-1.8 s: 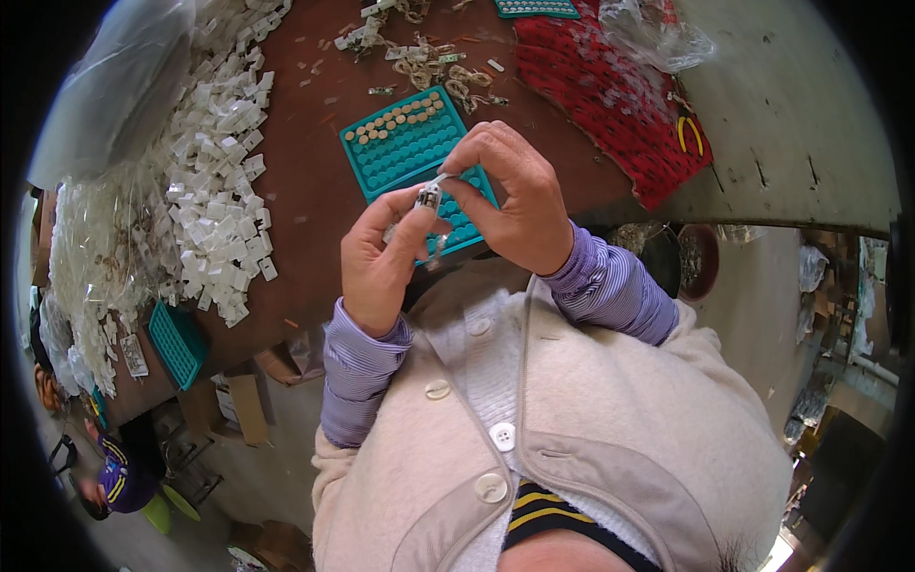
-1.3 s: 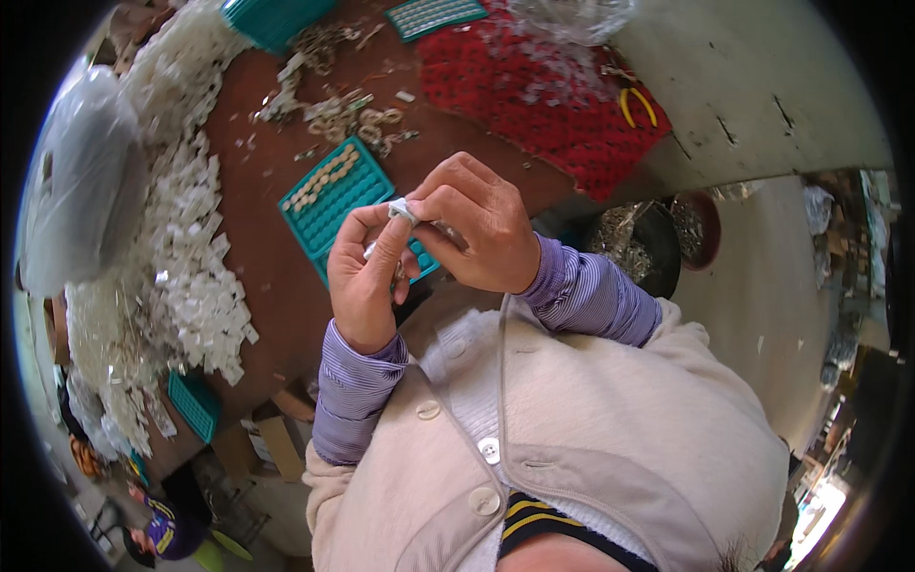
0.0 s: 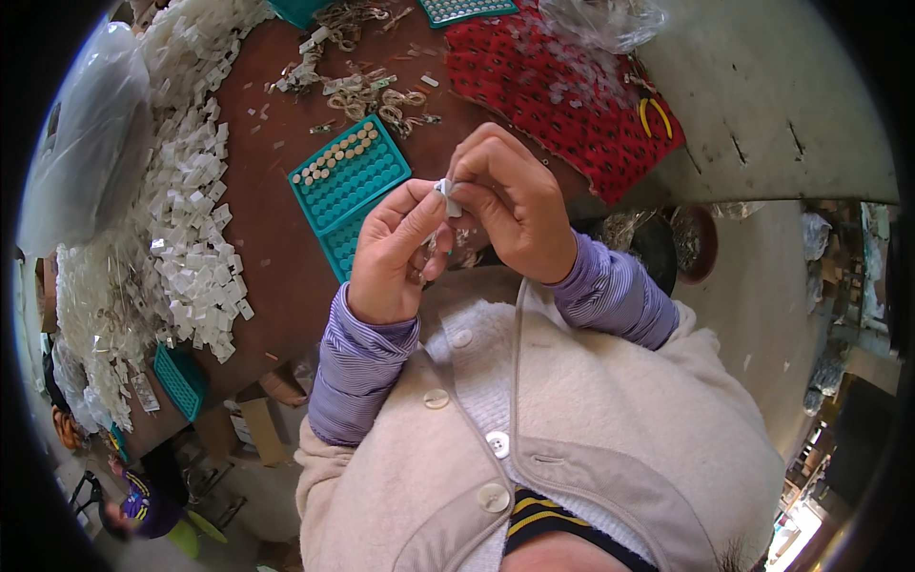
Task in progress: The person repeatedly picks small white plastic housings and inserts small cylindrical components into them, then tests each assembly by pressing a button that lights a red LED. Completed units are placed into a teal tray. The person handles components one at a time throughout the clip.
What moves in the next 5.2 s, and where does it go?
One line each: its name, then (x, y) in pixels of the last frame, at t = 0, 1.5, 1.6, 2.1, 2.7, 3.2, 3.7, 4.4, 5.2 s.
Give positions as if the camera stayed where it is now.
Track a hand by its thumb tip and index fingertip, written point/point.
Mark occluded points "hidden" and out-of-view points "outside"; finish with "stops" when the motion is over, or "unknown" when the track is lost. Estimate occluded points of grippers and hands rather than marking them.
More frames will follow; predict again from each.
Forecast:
white plastic battery housing: (448, 197) (334, 260) (331, 258) (352, 248) hidden hidden (276, 274) (305, 268) hidden
white plastic battery housing: hidden hidden hidden hidden hidden (278, 210) (286, 233) (315, 233) (353, 213)
coiled LED wire with circuit board: (465, 246) (351, 333) (364, 323) (370, 318) (313, 303) (273, 292) (323, 327) (355, 326) (380, 320)
coiled LED wire with circuit board: (400, 110) (409, 202) (401, 192) (392, 224) (371, 244) (299, 244) (319, 238) hidden hidden
left hand: (427, 197)/(442, 195) (364, 253)/(344, 234) (369, 246)/(351, 229) (387, 238)/(368, 211) (227, 211)/(216, 204) (255, 198)/(264, 202) (304, 255)/(284, 241) (333, 248)/(317, 249) (354, 232)/(359, 223)
right hand: (451, 194)/(461, 183) (413, 221)/(405, 211) (415, 214)/(403, 208) (413, 222)/(407, 211) (384, 229)/(376, 233) (315, 235)/(308, 231) (324, 238)/(330, 235) (365, 253)/(369, 251) (374, 240)/(379, 228)

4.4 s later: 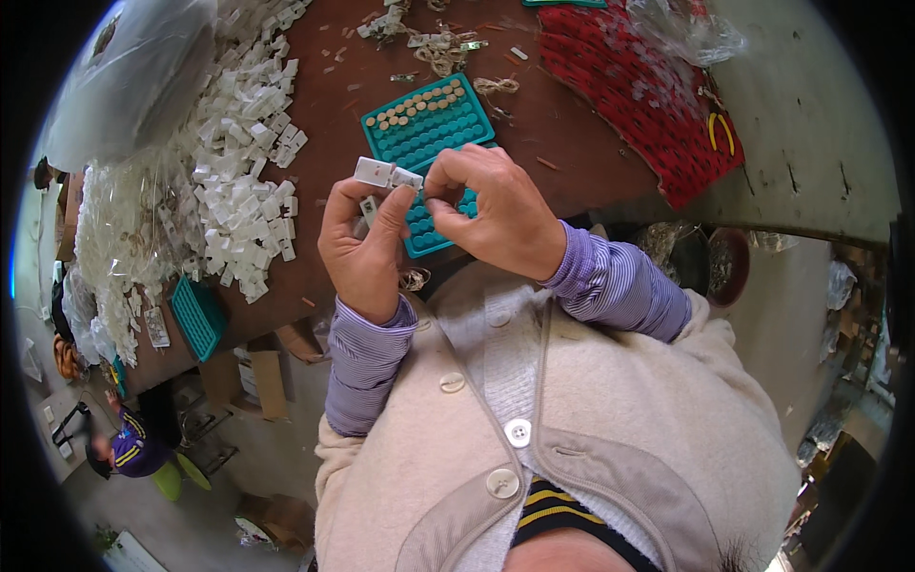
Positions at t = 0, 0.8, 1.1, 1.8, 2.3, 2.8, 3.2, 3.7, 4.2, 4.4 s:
white plastic battery housing: (370, 210) hidden hidden (414, 182) (417, 182) (420, 182) (435, 186) hidden hidden hidden
white plastic battery housing: (387, 176) (433, 162) (384, 143) (441, 140) (405, 141) (444, 142) (464, 148) (487, 170) (553, 149) (506, 125)
coiled LED wire with circuit board: (413, 279) (440, 277) (391, 248) (441, 257) (410, 252) (440, 257) (453, 263) (453, 278) (498, 233) (470, 200)
coiled LED wire with circuit board: hidden hidden (423, 176) (465, 187) (431, 188) (461, 192) (471, 208) (502, 205) (529, 164) (540, 146)
left hand: (405, 194)/(386, 193) (429, 183)/(433, 176) (371, 159)/(388, 145) (450, 172)/(437, 141) (403, 161)/(413, 150) (453, 170)/(442, 147) (465, 179)/(465, 160) (479, 185)/(483, 165) (539, 148)/(541, 155) (498, 115)/(505, 116)
right hand: (438, 205)/(444, 203) (452, 193)/(461, 181) (444, 113)/(440, 105) (460, 153)/(465, 141) (477, 83)/(466, 75) (464, 149)/(466, 131) (487, 166)/(482, 142) (506, 162)/(516, 149) (558, 170)/(583, 162) (600, 95)/(606, 87)

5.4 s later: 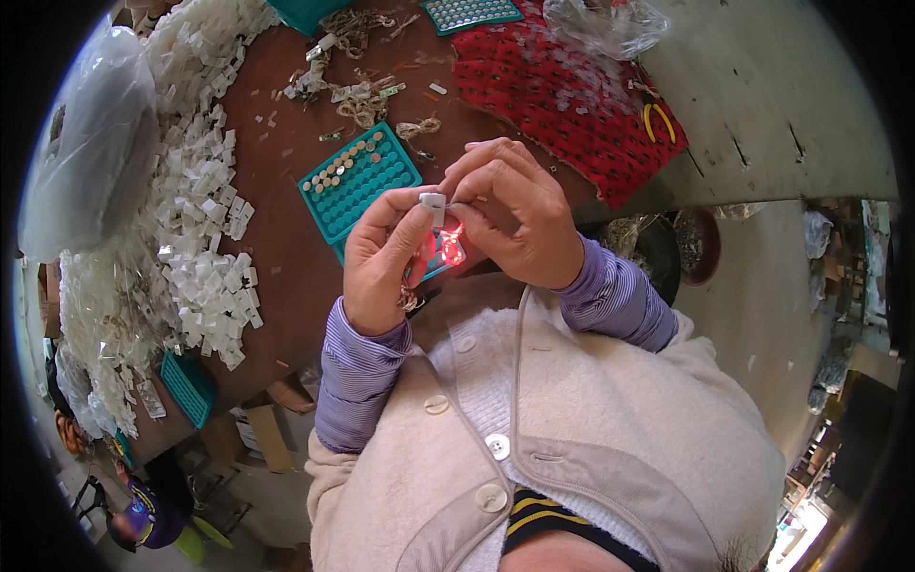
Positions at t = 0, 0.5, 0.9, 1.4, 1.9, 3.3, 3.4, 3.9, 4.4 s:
white plastic battery housing: (432, 209) (354, 220) (405, 212) (331, 265) (278, 249) (326, 294) (341, 293) (335, 264) (301, 249)
white plastic battery housing: hidden hidden hidden hidden hidden (364, 252) (372, 253) (359, 226) (321, 198)
coiled LED wire with circuit board: (450, 246) (366, 263) (422, 280) (388, 303) hidden (356, 331) (361, 330) (388, 325) (356, 300)
coiled LED wire with circuit board: (417, 129) (417, 129) (437, 164) (409, 216) (417, 195) (427, 315) (447, 312) (405, 271) (368, 233)
left hand: (418, 207)/(435, 193) (322, 195)/(365, 197) (448, 199)/(440, 179) (366, 225)/(361, 223) (303, 221)/(286, 210) (371, 276)/(352, 257) (379, 276)/(362, 257) (357, 234)/(366, 241) (323, 219)/(329, 206)
right hand: (460, 205)/(468, 197) (436, 162)/(441, 147) (457, 205)/(449, 184) (424, 231)/(429, 216) (433, 200)/(424, 195) (390, 277)/(393, 276) (404, 273)/(402, 270) (415, 240)/(421, 239) (385, 173)/(379, 158)

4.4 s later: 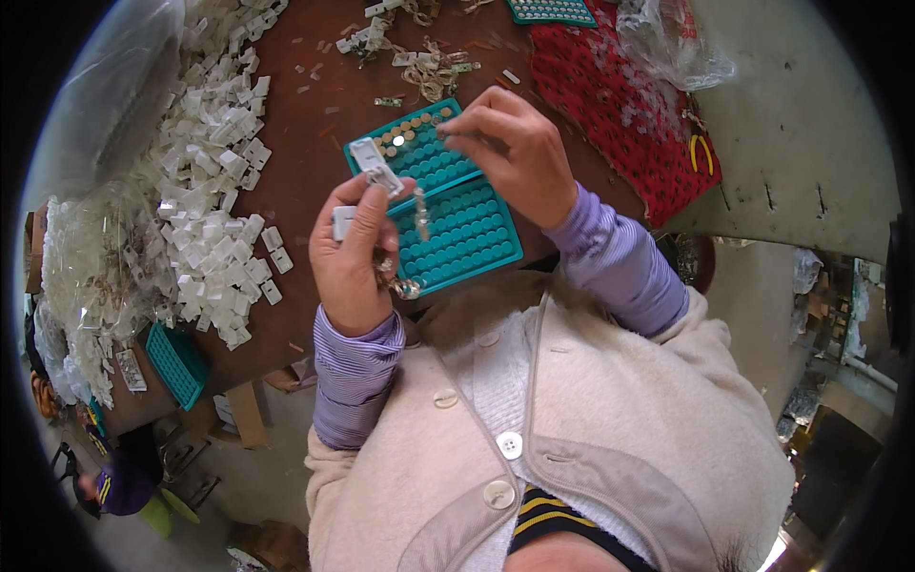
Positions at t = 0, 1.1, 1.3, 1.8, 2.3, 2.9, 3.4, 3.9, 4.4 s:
white plastic battery housing: (345, 222) (424, 203) (392, 196) (365, 195) (432, 209) (460, 207) (483, 207) (435, 162) (459, 192)
white plastic battery housing: (377, 167) (471, 159) (436, 147) (397, 144) (482, 169) (461, 202) (534, 183) (478, 140) (522, 183)
coiled LED wire with circuit board: (403, 287) (465, 270) (438, 263) (420, 254) (471, 283) hidden hidden (464, 240) (493, 278)
coiled LED wire with circuit board: (420, 214) (447, 199) (452, 196) (410, 212) hidden hidden hidden (496, 171) (513, 231)
left hand: (378, 191)/(383, 178) (475, 192)/(460, 159) (433, 175)/(435, 161) (406, 168)/(403, 157) (490, 200)/(476, 179) (430, 202)/(437, 190) (515, 181)/(513, 186) (462, 141)/(472, 125) (502, 177)/(512, 168)
right hand: (450, 153)/(448, 136) (490, 175)/(488, 159) (475, 152)/(470, 135) (444, 131)/(441, 116) (506, 187)/(518, 167) (484, 192)/(502, 181) (540, 210)/(565, 198) (591, 97)/(597, 93) (543, 183)/(561, 169)

